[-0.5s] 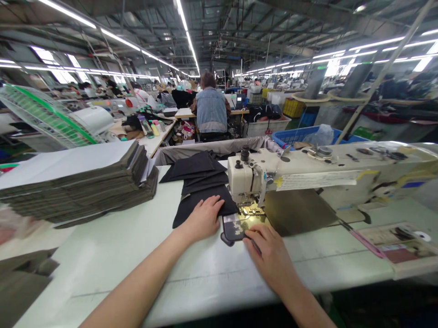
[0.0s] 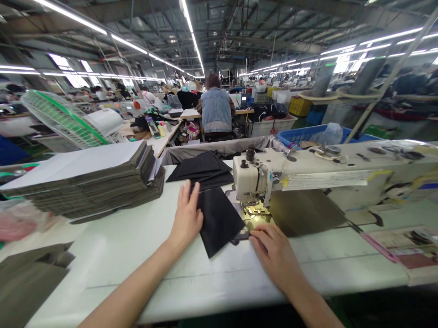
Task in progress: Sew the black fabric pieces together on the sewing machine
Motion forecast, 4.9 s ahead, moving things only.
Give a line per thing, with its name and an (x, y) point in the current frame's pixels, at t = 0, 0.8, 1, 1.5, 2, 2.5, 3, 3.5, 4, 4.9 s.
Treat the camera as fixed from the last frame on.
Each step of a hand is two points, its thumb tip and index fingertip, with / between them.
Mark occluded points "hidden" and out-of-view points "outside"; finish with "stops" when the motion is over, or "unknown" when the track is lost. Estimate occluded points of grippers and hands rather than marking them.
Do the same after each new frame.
black fabric piece with olive backing: (219, 220) (216, 230) (216, 230) (217, 227) (216, 211) (212, 199) (209, 198) (204, 196) stops
black fabric piece with olive backing: (306, 211) (306, 211) (306, 211) (306, 211) (306, 211) (305, 208) (303, 211) (301, 236) (292, 240) (303, 236)
left hand: (196, 207)/(201, 187) (242, 239)/(244, 217) (241, 239)/(244, 217) (241, 250)/(253, 239) (237, 236)/(251, 232) (234, 215)/(246, 213) (232, 210)/(243, 208) (271, 256)/(282, 245) (271, 269)/(281, 260) (271, 252)/(279, 269)
right hand: (254, 236)/(250, 234) (251, 235)/(246, 230) (252, 235)/(247, 230) (256, 248)/(250, 241) (252, 232)/(249, 230) (289, 228)/(286, 225) (300, 221)/(303, 226) (287, 264)/(291, 270) (286, 272)/(287, 275) (294, 303)/(287, 285)

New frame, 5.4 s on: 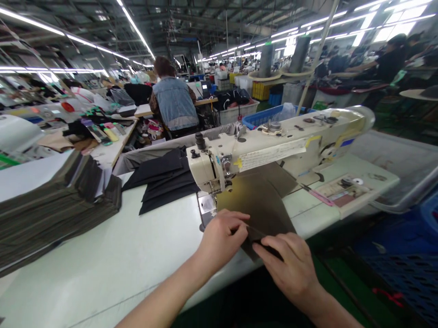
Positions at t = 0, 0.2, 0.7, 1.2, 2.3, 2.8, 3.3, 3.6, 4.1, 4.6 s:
black fabric piece with olive backing: (257, 211) (266, 207) (219, 255) (202, 262) (197, 240) (197, 240) (198, 240) (196, 243) (194, 245) (190, 246)
black fabric piece with olive backing: hidden (264, 246) (271, 195) (276, 207) stops
left hand: (242, 223)/(247, 238) (226, 222)/(239, 219) (167, 290)/(199, 271) (162, 307)/(186, 281) (170, 243)/(170, 248) (171, 242)/(169, 247) (169, 237)/(168, 246) (168, 240)/(167, 248) (180, 242)/(198, 229) (204, 241)/(208, 219)
right hand: (269, 252)/(255, 249) (261, 266)/(249, 256) (300, 227)/(278, 215) (254, 282)/(222, 271) (221, 225)/(217, 223) (222, 223)/(218, 220) (223, 228)/(216, 224) (223, 231)/(218, 225) (224, 230)/(208, 231) (226, 237)/(216, 229)

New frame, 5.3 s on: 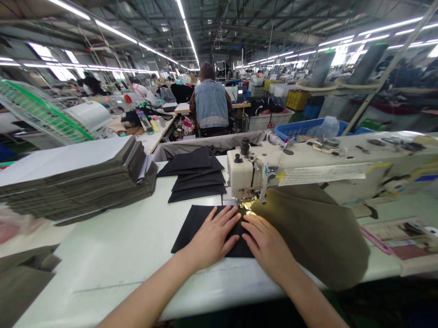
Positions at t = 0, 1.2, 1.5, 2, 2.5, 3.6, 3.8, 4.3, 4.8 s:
black fabric piece with olive backing: (212, 231) (206, 199) (204, 200) (199, 204) (218, 223) (212, 230) (213, 227) (211, 226) (208, 207)
left hand: (236, 237)/(242, 217) (227, 215)/(242, 214) (226, 211)/(240, 209) (213, 210)/(223, 205) (199, 224)/(217, 208) (235, 234)/(241, 216) (233, 232)/(240, 214) (235, 264)/(251, 254) (235, 227)/(244, 222)
right hand: (247, 234)/(240, 224) (245, 224)/(242, 221) (248, 237)/(246, 233) (249, 238)/(247, 236) (256, 234)/(250, 230) (247, 237)/(241, 229) (246, 236)/(240, 228) (255, 258)/(247, 248) (266, 233)/(266, 233)

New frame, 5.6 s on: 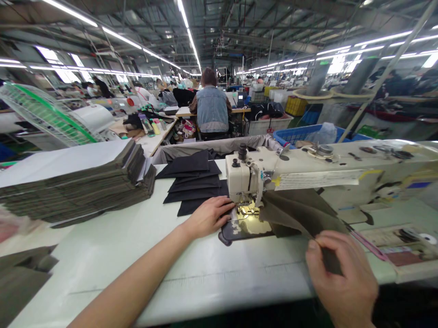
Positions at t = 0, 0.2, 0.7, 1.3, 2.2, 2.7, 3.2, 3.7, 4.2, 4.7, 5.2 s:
black fabric piece with olive backing: (307, 224) (295, 238) (246, 276) (227, 281) (223, 257) (222, 259) (223, 259) (223, 263) (221, 264) (216, 264) (210, 235)
left hand: (230, 214)/(235, 207) (222, 211)/(226, 204) (213, 274)/(232, 265) (204, 320)/(227, 293) (199, 247)/(193, 258) (197, 247)/(190, 258) (197, 247)/(191, 257) (189, 243)/(187, 248) (196, 249)/(214, 236) (225, 254)/(229, 231) (234, 238)/(240, 219)
right hand: (311, 241)/(312, 244) (295, 262)/(297, 273) (258, 320)/(242, 274) (289, 313)/(249, 285) (253, 252)/(245, 247) (250, 250)/(245, 248) (250, 248)/(245, 247) (250, 250)/(246, 250) (253, 254)/(236, 248) (243, 261)/(233, 244) (243, 234)/(235, 225)

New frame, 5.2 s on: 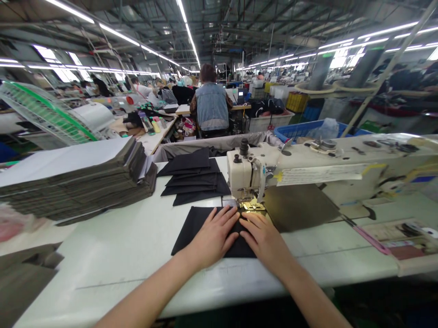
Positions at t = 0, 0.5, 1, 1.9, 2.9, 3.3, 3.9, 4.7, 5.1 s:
black fabric piece with olive backing: (212, 231) (211, 229) (211, 220) (204, 201) (219, 231) (215, 234) (216, 234) (215, 228) (213, 228)
left hand: (236, 234)/(242, 215) (236, 231)/(242, 212) (230, 249)/(250, 243) (226, 210)/(239, 204) (204, 234)/(210, 228) (207, 242)/(212, 219) (232, 237)/(239, 216) (230, 232)/(241, 216) (235, 262)/(251, 254)
right hand: (245, 230)/(237, 221) (245, 228)/(236, 218) (252, 246)/(245, 240) (261, 231)/(259, 231) (259, 232)/(254, 236) (222, 259)/(223, 234) (244, 247)/(241, 232) (241, 249)/(239, 231) (288, 226)/(285, 222)

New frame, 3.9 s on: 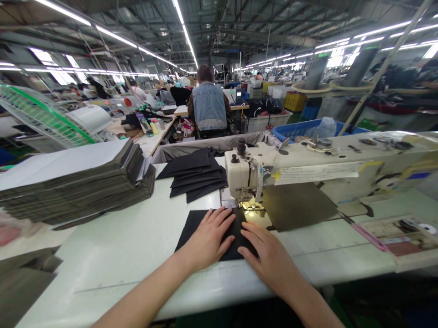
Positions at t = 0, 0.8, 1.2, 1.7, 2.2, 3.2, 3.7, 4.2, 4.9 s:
black fabric piece with olive backing: (215, 234) (214, 228) (212, 228) (208, 204) (205, 191) (194, 184) stops
black fabric piece with olive backing: (298, 207) (298, 207) (298, 207) (297, 204) (297, 202) (279, 243) (235, 279) (235, 238) (232, 244)
left hand: (231, 237)/(238, 216) (229, 232)/(239, 216) (234, 261)/(250, 253) (227, 226)/(242, 222) (226, 210)/(239, 208) (234, 281)/(254, 242) (202, 296)/(222, 288) (213, 232)/(211, 239) (206, 236)/(202, 239)
right hand: (243, 247)/(240, 232) (240, 248)/(238, 230) (286, 224)/(284, 221) (287, 222)/(287, 224) (284, 221)/(286, 225) unknown

